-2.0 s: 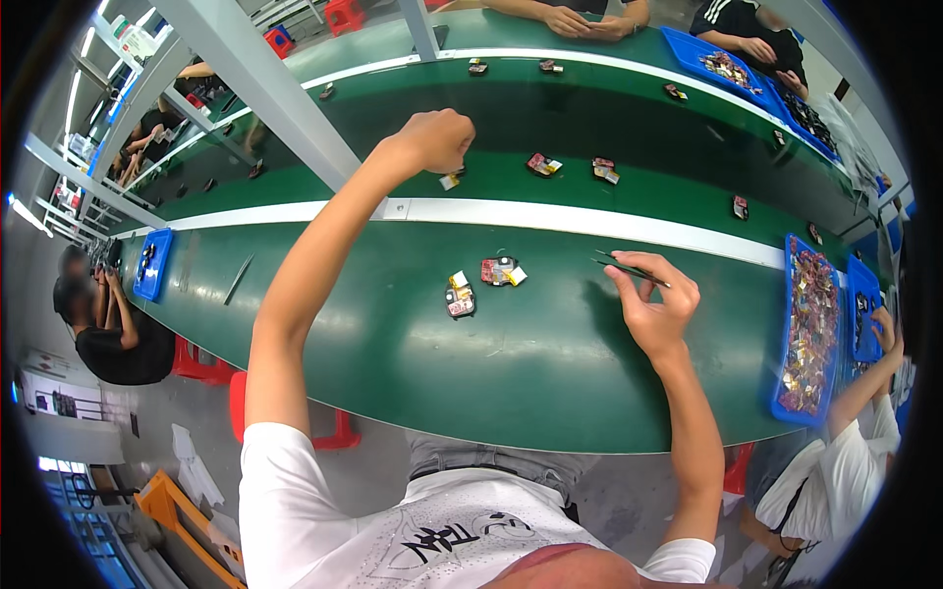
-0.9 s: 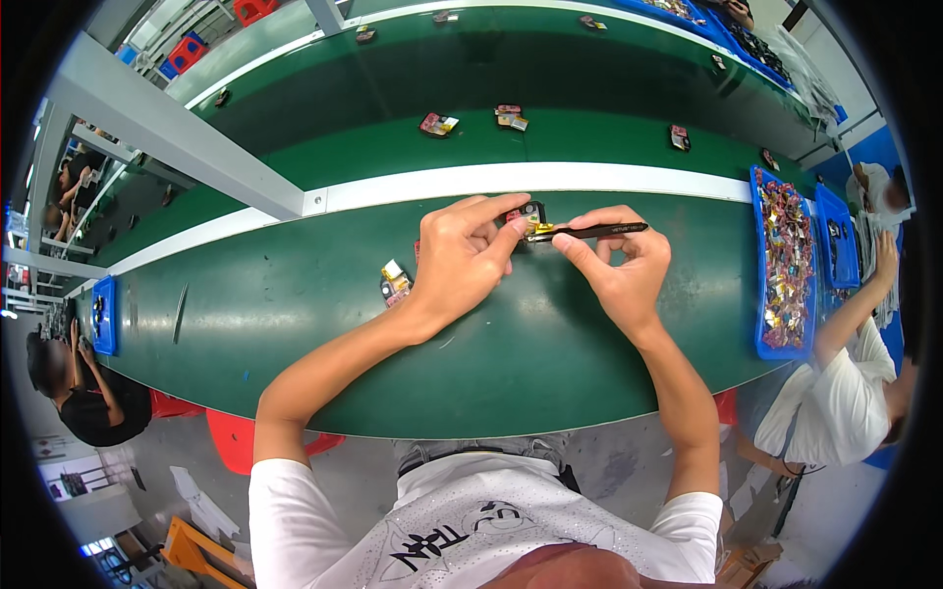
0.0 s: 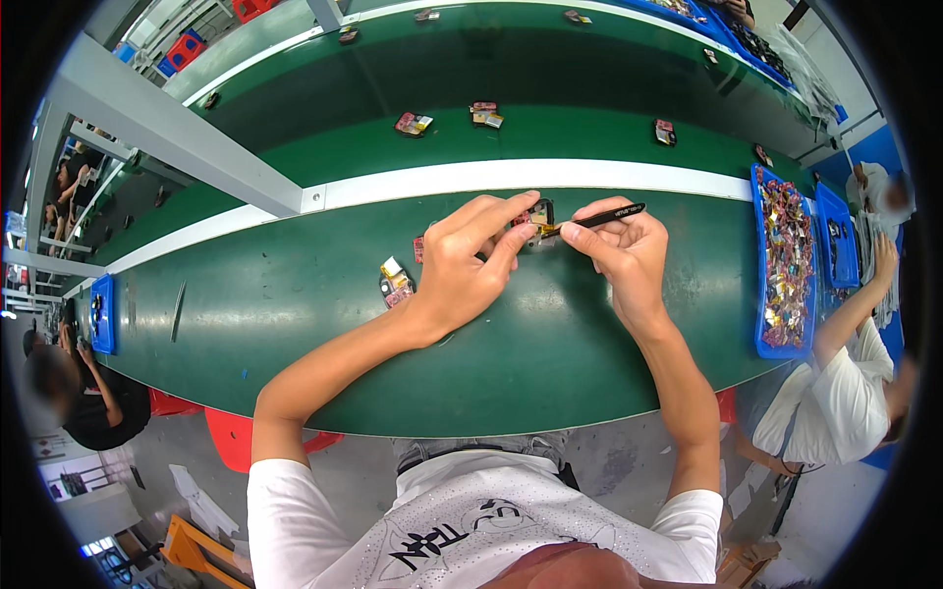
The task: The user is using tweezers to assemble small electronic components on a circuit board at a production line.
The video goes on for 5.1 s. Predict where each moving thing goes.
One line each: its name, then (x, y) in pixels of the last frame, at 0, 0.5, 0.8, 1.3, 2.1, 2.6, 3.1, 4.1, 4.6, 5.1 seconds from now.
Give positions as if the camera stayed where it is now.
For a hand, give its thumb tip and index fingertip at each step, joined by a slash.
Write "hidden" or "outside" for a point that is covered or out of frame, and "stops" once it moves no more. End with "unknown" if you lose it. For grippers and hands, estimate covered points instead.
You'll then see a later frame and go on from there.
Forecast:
black tweezers: (595, 219) (613, 225) (621, 231) (633, 233) (650, 243) (653, 251) (691, 207) (685, 212) (709, 226) (705, 272)
black casing with red circuit board: (536, 221) (578, 217) (605, 219) (642, 221) (687, 223) (701, 223) (662, 139) (668, 129) stops
black casing with red circuit board: (485, 115) (485, 115) (485, 115) (485, 115) (485, 115) (485, 115) (485, 115) (471, 119) (658, 197) (680, 210)
left hand: (526, 229)/(535, 195) (540, 216)/(550, 193) (552, 216)/(563, 201) (568, 217)/(579, 200) (590, 216)/(599, 200) (602, 217)/(606, 203) (606, 124)/(604, 123) (448, 110)/(445, 101) (624, 190)/(619, 183) (643, 203)/(634, 191)
right hand: (570, 228)/(580, 217) (583, 233)/(594, 223) (589, 236)/(601, 229) (600, 238)/(611, 229) (621, 243)/(633, 232) (629, 250)/(642, 249) (667, 201)/(679, 194) (668, 210)/(680, 201) (688, 217)/(701, 210) (683, 252)/(698, 254)

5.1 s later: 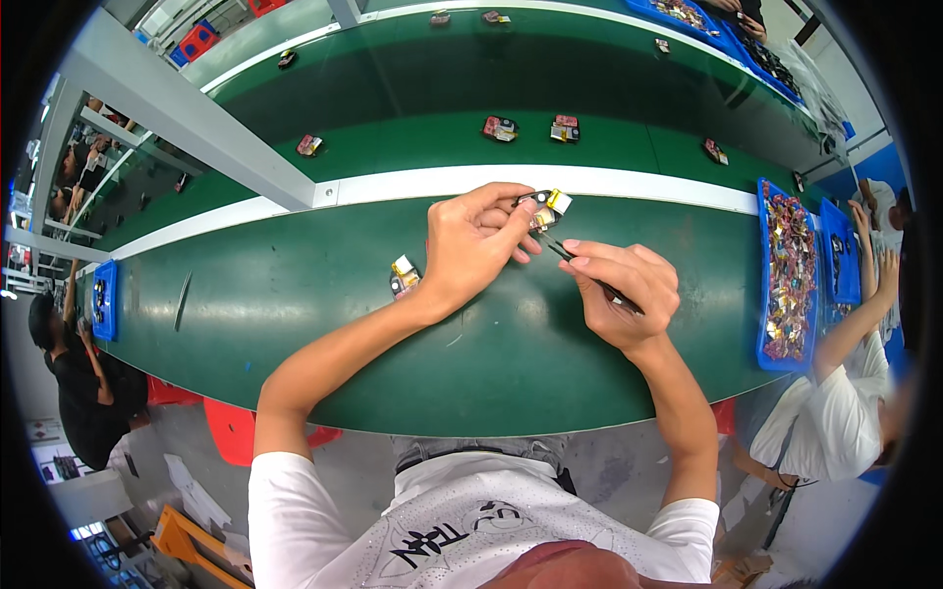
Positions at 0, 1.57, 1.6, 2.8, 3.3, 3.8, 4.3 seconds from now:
black tweezers: (594, 277) (608, 289) (608, 289) (652, 239) (656, 239) (658, 234) (666, 247)
black casing with red circuit board: (544, 211) (590, 224) (590, 224) (611, 216) (615, 226) (619, 230) (623, 233)
left hand: (532, 206)/(532, 194) (571, 223)/(567, 204) (572, 224)/(568, 204) (590, 216)/(585, 194) (596, 222)/(596, 201) unknown
right hand: (572, 256)/(579, 257) (610, 270)/(606, 271) (610, 272)/(605, 273) (628, 241)/(639, 233) (630, 244)/(640, 236) (636, 240)/(646, 229) (639, 244)/(651, 238)

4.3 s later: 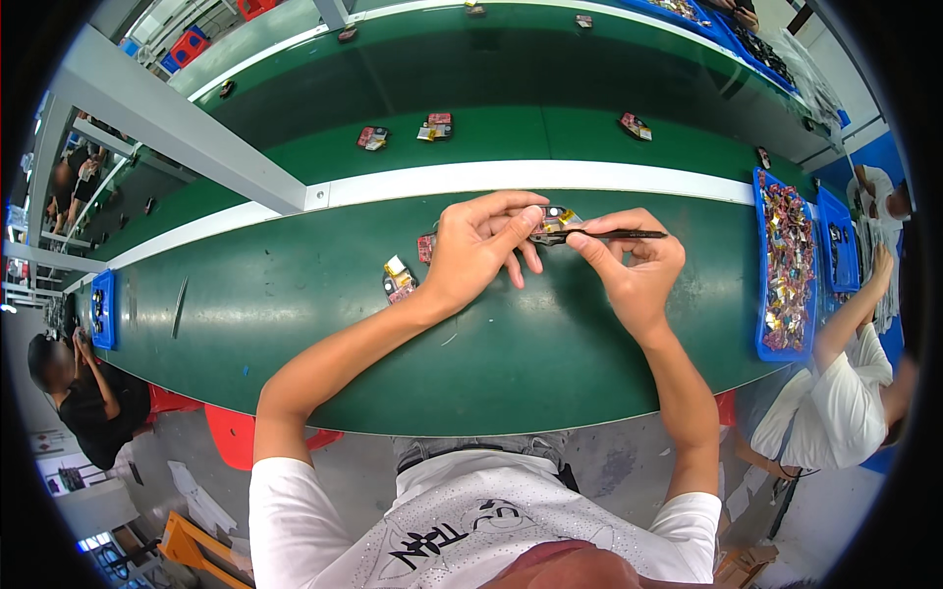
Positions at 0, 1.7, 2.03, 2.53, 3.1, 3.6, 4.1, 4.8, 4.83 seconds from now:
black tweezers: (606, 236) (599, 253) (600, 255) (601, 261) (592, 268) (617, 229) stops
black casing with red circuit board: (553, 224) (571, 226) (574, 227) (585, 225) (585, 230) (554, 124) stops
black casing with red circuit board: (436, 127) (436, 127) (436, 127) (436, 127) (436, 127) (436, 127) (350, 138) (484, 141) (514, 153)
left hand: (535, 213)/(546, 203) (545, 219)/(553, 209) (544, 217)/(553, 208) (551, 221)/(556, 206) (545, 223)/(546, 207) (517, 117)/(498, 110) (353, 128)/(359, 124) (416, 139)/(417, 132) (437, 146)/(435, 140)
right hand: (575, 234)/(589, 226) (571, 254)/(585, 247) (574, 253)/(586, 250) (580, 253)/(585, 255) (577, 257)/(575, 260) (601, 221)/(612, 221) (601, 227)/(613, 226) stops

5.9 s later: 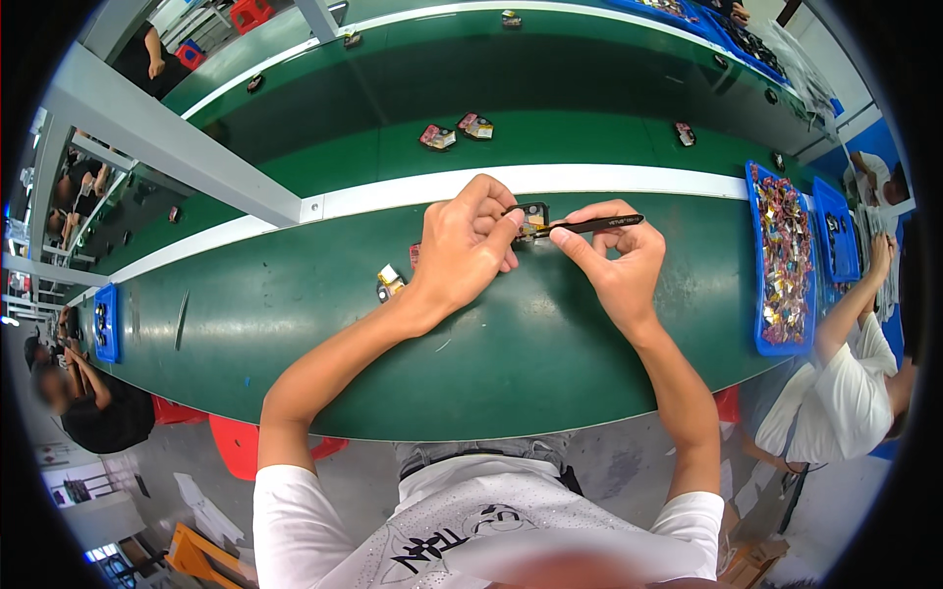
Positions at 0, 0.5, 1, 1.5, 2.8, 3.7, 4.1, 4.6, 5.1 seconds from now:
black tweezers: (588, 225) (590, 224) (595, 222) (608, 227) (598, 238) (608, 224) (620, 217) (608, 220) (620, 212)
black casing with red circuit board: (530, 222) (539, 221) (547, 223) (554, 226) (553, 220) (562, 165) (534, 126) stops
black casing with red circuit board: (474, 127) (474, 127) (474, 127) (474, 127) (474, 127) (474, 127) (474, 127) (372, 142) (630, 194)
left hand: (518, 215)/(511, 212) (526, 217)/(520, 211) (530, 212)/(524, 208) (537, 209)/(548, 206) (536, 209)/(546, 202) (553, 163)/(550, 151) (491, 103)/(459, 96) (374, 140)/(368, 133) (512, 171)/(510, 167)
right hand: (560, 233)/(571, 224) (561, 231)/(574, 221) (568, 231)/(578, 222) (576, 232)/(588, 225) (570, 241)/(582, 229) (594, 220)/(600, 217) (604, 210)/(613, 206) (596, 215)/(606, 211) (601, 220)/(609, 212)

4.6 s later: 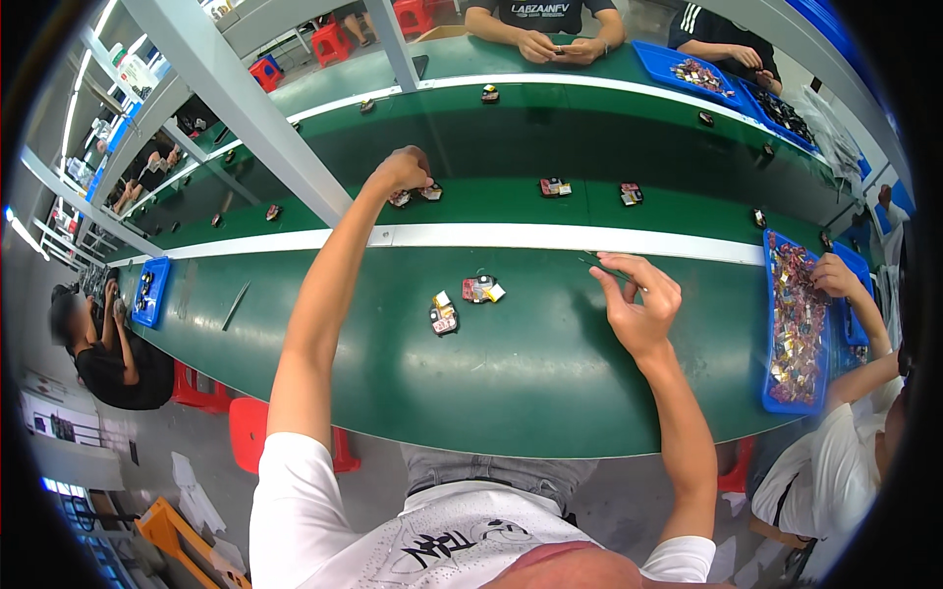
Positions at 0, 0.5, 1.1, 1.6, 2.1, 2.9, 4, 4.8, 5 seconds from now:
black tweezers: (610, 272) (624, 267) (633, 281) (644, 277) (651, 279) (665, 283) (680, 290) (686, 291) (694, 287)
black casing with red circuit board: (429, 190) (557, 240) (604, 272) (624, 276) (638, 281) (654, 287) (683, 289) (693, 286) (701, 289)
left hand: (429, 185)/(425, 178) (537, 226)/(537, 223) (578, 268)/(584, 256) (591, 276)/(597, 260) (601, 277)/(606, 264) (617, 277)/(618, 271) (641, 278)/(637, 268) (648, 275)/(643, 270) (656, 277)/(651, 272)
right hand: (601, 267)/(607, 264) (606, 273)/(615, 266) (608, 285)/(618, 277) (622, 284)/(631, 277) (630, 285)/(638, 278) (644, 290)/(653, 283) (661, 295)/(669, 288) (669, 294)/(677, 285) (677, 294)/(684, 286)

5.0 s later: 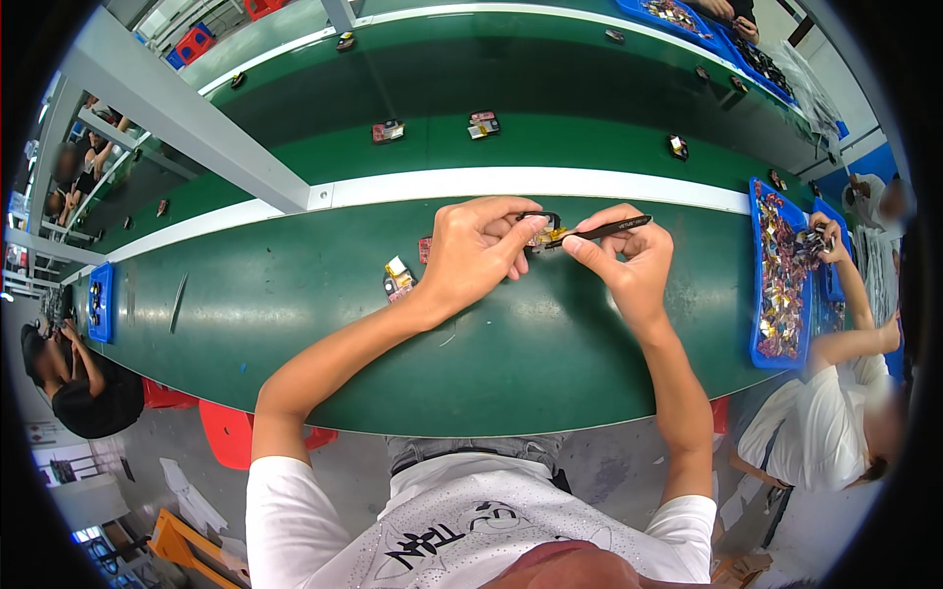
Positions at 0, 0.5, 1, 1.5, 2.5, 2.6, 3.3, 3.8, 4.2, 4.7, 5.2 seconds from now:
black tweezers: (597, 231) (612, 232) (622, 242) (631, 245) (646, 245) (647, 245) (647, 265) (657, 255) (687, 224) stops
black casing with red circuit board: (542, 231) (561, 232) (581, 225) (593, 223) (613, 227) (613, 227) (633, 232) (638, 228) (613, 122) stops
black casing with red circuit board: (483, 125) (483, 125) (483, 125) (483, 125) (483, 125) (483, 125) (483, 125) (483, 125) (483, 125) (440, 119) (612, 162)
left hand: (537, 220)/(537, 215) (544, 218)/(549, 216) (555, 213)/(559, 211) (569, 217)/(567, 205) (582, 213)/(582, 208) (582, 213)/(582, 208) (602, 232)/(599, 216) (609, 221)/(607, 210) (570, 108)/(529, 101) (421, 112)/(418, 105) (516, 140)/(516, 139)
right hand: (571, 241)/(582, 230) (582, 241)/(595, 231) (591, 243)/(603, 236) (603, 242)/(614, 237) (619, 245)/(631, 236) (619, 245)/(631, 236) (628, 260)/(637, 262) (638, 250)/(646, 249) (672, 217)/(683, 210) stops

